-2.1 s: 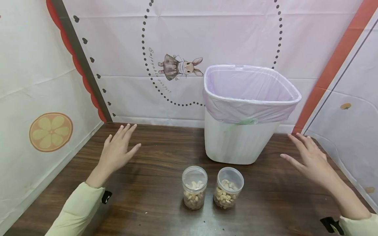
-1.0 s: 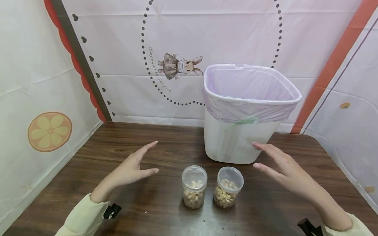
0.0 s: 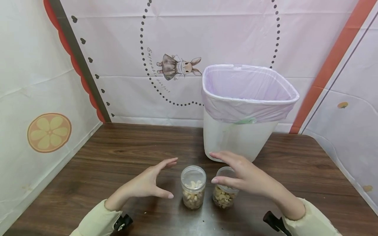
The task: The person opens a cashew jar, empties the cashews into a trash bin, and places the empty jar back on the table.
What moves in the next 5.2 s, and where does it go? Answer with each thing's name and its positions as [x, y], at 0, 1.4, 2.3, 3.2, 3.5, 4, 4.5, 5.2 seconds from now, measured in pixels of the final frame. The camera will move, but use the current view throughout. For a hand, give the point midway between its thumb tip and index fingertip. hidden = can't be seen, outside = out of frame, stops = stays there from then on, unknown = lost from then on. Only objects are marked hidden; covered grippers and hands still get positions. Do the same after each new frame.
clear plastic cashew jar: [193, 192] [193, 192] [189, 192] [182, 188] [181, 187] [177, 184] [173, 183] [172, 182]
clear round jar lid: [193, 177] [193, 178] [190, 180] [187, 177] [188, 174] stops
left hand: [173, 177] [191, 187] [187, 189] [183, 191] [182, 191] [178, 190] [174, 187] [171, 187]
right hand: [209, 168] [188, 179] [184, 179] [182, 177] [182, 174] [182, 172] stops

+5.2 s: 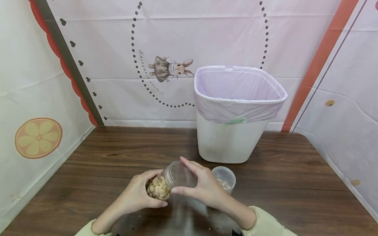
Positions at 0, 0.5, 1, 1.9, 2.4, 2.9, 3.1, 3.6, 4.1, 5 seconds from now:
left hand: [165, 188] [162, 187] [161, 189] [159, 192] [160, 187] [160, 184] [159, 183] [161, 188] [162, 192] [160, 186]

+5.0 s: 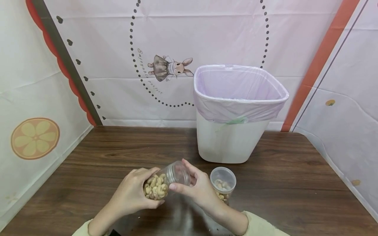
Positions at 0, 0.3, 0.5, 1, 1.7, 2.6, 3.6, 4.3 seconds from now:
right hand: [174, 170] [174, 170] [174, 171] [173, 171] [167, 180] [174, 172] [174, 173] [171, 176]

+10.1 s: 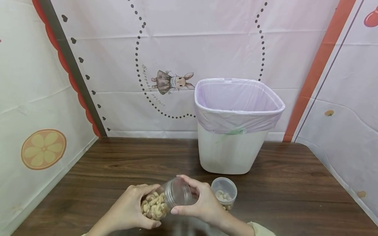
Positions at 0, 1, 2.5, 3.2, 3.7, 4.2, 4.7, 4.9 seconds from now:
clear plastic cashew jar: [161, 201] [162, 203] [161, 201] [160, 201] [166, 197] [164, 195] [157, 193] [155, 188]
clear round jar lid: [179, 193] [181, 193] [180, 191] [180, 191] [187, 185] [188, 184] [186, 187] [186, 187]
left hand: [160, 206] [162, 209] [160, 207] [158, 207] [165, 203] [163, 203] [155, 198] [152, 194]
right hand: [173, 191] [175, 191] [175, 189] [174, 190] [181, 183] [183, 182] [182, 185] [181, 185]

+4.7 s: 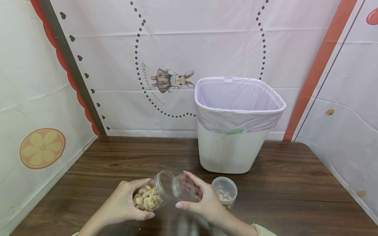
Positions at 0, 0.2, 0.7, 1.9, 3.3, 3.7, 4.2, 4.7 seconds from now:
clear plastic cashew jar: [154, 193] [152, 189] [149, 183] [151, 186] [154, 188] stops
clear round jar lid: [184, 188] [184, 188] [182, 191] [181, 203] [181, 209] stops
left hand: [152, 199] [149, 195] [145, 190] [148, 192] [151, 195] stops
right hand: [179, 186] [179, 186] [176, 190] [175, 203] [176, 210] stops

